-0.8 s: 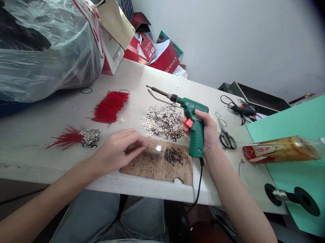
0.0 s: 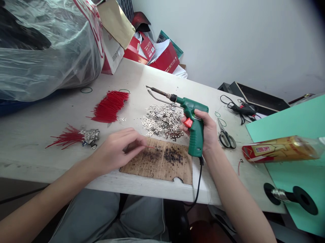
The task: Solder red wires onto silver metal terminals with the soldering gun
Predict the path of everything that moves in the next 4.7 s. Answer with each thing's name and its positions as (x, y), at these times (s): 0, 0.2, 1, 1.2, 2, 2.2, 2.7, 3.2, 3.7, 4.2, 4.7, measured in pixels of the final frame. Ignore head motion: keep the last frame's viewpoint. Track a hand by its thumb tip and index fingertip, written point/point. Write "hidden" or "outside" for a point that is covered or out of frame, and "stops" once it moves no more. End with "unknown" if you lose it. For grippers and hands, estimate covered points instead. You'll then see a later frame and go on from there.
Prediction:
red wire with silver terminal: (150, 146) (150, 148) (120, 133) (83, 134) hidden hidden hidden hidden hidden hidden hidden
left hand: (143, 146)/(143, 148) (142, 146)/(142, 147) (113, 134)/(112, 136) (75, 137)/(73, 134) (83, 118)/(86, 113) (90, 115)/(95, 114) (87, 117)/(92, 120) (87, 116)/(90, 119) (102, 120)/(105, 123) (103, 120)/(105, 124) (101, 119)/(102, 123)

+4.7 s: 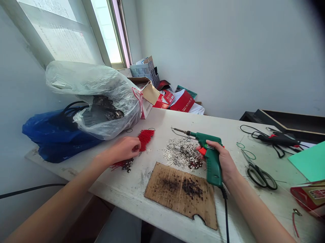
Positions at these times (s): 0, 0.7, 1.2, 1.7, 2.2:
green soldering gun: (209, 147) (209, 147) (204, 145) (199, 147) (201, 147)
short red wire: hidden (145, 149) (189, 150) (189, 157) (190, 159)
left hand: (137, 149)/(138, 152) (143, 151)/(143, 152) (189, 152)/(188, 152) (190, 160)/(190, 158) (193, 162)/(190, 165)
right hand: (205, 141)/(201, 142) (205, 141)/(201, 142) (197, 147)/(194, 145) (192, 152)/(191, 151) (193, 152)/(192, 150)

